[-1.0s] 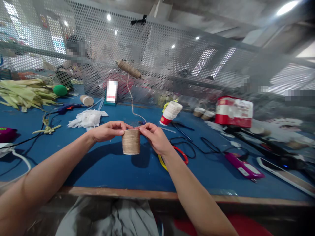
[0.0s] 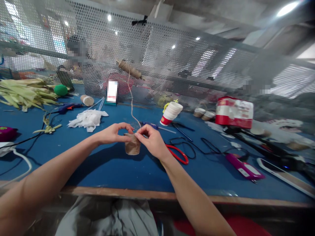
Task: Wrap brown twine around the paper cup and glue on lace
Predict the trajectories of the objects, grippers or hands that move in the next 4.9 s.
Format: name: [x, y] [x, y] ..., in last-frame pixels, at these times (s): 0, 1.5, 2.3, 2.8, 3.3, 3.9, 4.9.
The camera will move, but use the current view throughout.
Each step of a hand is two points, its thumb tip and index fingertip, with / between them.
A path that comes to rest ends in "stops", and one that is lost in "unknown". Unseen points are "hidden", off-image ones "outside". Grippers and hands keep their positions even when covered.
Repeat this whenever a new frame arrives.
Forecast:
twine-wrapped paper cup: [132, 145] [130, 146] [134, 143] [130, 140] [129, 135] stops
blue hot glue gun: [152, 127] [152, 127] [152, 127] [151, 125] [153, 128] [148, 139] [149, 138]
strand of brown twine: [132, 108] [130, 109] [128, 108] [125, 108] [124, 106] [126, 106] [127, 106]
left hand: [131, 139]/[131, 135] [130, 137]/[129, 139] [130, 136]/[128, 136] [128, 133]/[126, 134] [126, 130]/[124, 130] stops
right hand: [136, 133]/[139, 135] [134, 135]/[136, 137] [141, 115]/[140, 118] [152, 130]/[153, 131] [147, 133]/[146, 136] [143, 144]/[143, 145] [145, 142]/[144, 143]

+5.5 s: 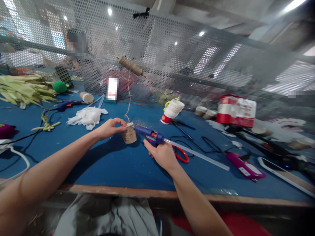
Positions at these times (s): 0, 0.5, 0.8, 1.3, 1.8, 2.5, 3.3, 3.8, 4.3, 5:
blue hot glue gun: [151, 136] [154, 132] [155, 133] [155, 132] [154, 135] [152, 136] [155, 132] [154, 135] [153, 135] [161, 120]
right hand: [145, 140]/[145, 145] [148, 137]/[149, 144] [148, 137]/[150, 144] [148, 137]/[150, 145] [146, 139]/[148, 148] [145, 140]/[147, 148] [148, 136]/[150, 144] [146, 139]/[148, 147] [146, 140]/[147, 148] [155, 124]/[156, 127]

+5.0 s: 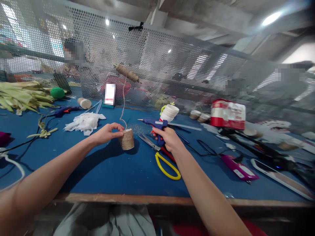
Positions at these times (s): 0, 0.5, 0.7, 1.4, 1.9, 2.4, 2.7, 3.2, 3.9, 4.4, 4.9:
twine-wrapped paper cup: [127, 140] [127, 142] [127, 142] [128, 143] [128, 145] [130, 145] [132, 147] [128, 148] [129, 151] [130, 153] [131, 160]
blue hot glue gun: [157, 125] [145, 126] hidden hidden hidden hidden hidden [148, 128] [148, 128] hidden hidden
strand of brown twine: [124, 107] [124, 107] [124, 107] [130, 107] [132, 107] [134, 106] [135, 106] [132, 106] [131, 108] [128, 111] [123, 112]
left hand: [123, 134]/[121, 135] [124, 135]/[123, 136] [125, 136]/[123, 138] [125, 136]/[124, 137] [125, 136]/[123, 137] [125, 135]/[124, 136] [127, 142]/[128, 136] [130, 142]/[127, 142] [129, 140]/[127, 141] [130, 142]/[128, 144] [129, 146]/[127, 148]
right hand: [151, 129]/[153, 131] [143, 123]/[145, 127] [126, 122]/[125, 128] [135, 130]/[137, 133] [136, 131]/[138, 134] [138, 131]/[142, 133] [136, 133]/[141, 134] [132, 136]/[135, 137] [131, 137]/[135, 139] [131, 106]/[129, 112] [129, 121]/[122, 121]

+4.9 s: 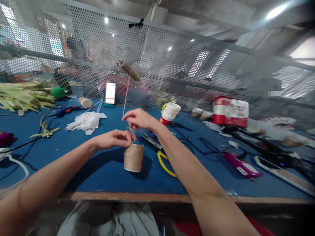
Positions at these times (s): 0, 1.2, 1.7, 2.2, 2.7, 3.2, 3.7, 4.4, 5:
twine-wrapped paper cup: [133, 158] [131, 145] [129, 138] stops
blue hot glue gun: hidden [150, 126] [158, 125] [150, 138] [149, 139] [150, 139] [152, 139] stops
strand of brown twine: [124, 110] [128, 109] [114, 110] [126, 108] stops
left hand: [131, 144]/[130, 147] [127, 137]/[126, 139] [126, 132]/[124, 133] stops
right hand: [130, 120]/[123, 119] [152, 131]/[153, 132] [150, 131]/[150, 132] [143, 143]/[144, 150] [143, 143]/[143, 143] [145, 143]/[144, 143] [147, 146]/[145, 148] [148, 146]/[145, 146] [146, 146]/[145, 151]

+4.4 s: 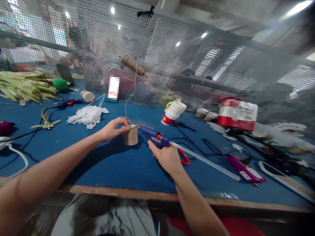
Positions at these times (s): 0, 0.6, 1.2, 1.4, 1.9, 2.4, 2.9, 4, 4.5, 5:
twine-wrapped paper cup: [130, 135] [131, 135] [131, 136] [131, 136] [131, 136] [131, 133] [132, 138] [135, 141] [135, 142] [137, 149]
blue hot glue gun: [157, 138] [155, 139] [156, 139] [158, 137] [157, 138] [162, 119] hidden hidden hidden [150, 122]
strand of brown twine: [127, 103] [127, 103] [127, 103] [127, 103] [128, 103] [128, 101] [128, 101] [131, 105] [134, 105] [135, 104]
left hand: [128, 128]/[127, 130] [129, 128]/[127, 130] [129, 128]/[127, 130] [129, 128]/[127, 130] [128, 128]/[127, 130] [128, 127]/[126, 128] [131, 132]/[129, 134] [131, 130]/[129, 132] [131, 129]/[129, 131] [135, 140]/[133, 137]
right hand: [150, 144]/[147, 144] [148, 143]/[147, 149] [149, 144]/[147, 150] [149, 142]/[150, 151] [150, 142]/[151, 151] [156, 121]/[157, 125] [143, 116]/[142, 124] [144, 127]/[146, 128] [145, 129]/[150, 129] [142, 133]/[147, 134]

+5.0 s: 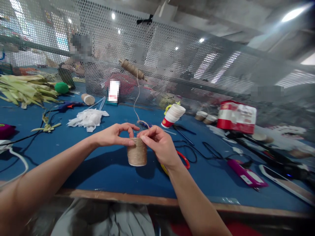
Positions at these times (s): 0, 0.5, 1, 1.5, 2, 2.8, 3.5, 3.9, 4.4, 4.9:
twine-wrapped paper cup: [137, 152] [136, 151] [137, 152] [137, 148] [137, 144] [137, 144] [136, 137] [135, 132] [136, 137] [135, 137]
strand of brown twine: [134, 108] [130, 108] [129, 109] [131, 109] [132, 106] [135, 103] [145, 102] [139, 105] [134, 105] [136, 106]
left hand: [134, 144]/[132, 141] [135, 142]/[134, 142] [135, 142]/[134, 142] [124, 118]/[121, 122] [126, 120]/[121, 122] [125, 119]/[126, 125] [143, 147]/[145, 138] [143, 146]/[141, 124] [144, 146]/[144, 137] [143, 145]/[143, 136]
right hand: [142, 137]/[147, 138] [139, 139]/[143, 140] [138, 139]/[141, 140] [140, 135]/[144, 136] [142, 131]/[146, 132] [142, 130]/[147, 131] [145, 131]/[148, 133] [147, 135]/[150, 135] [148, 132]/[149, 133] [146, 132]/[149, 134]

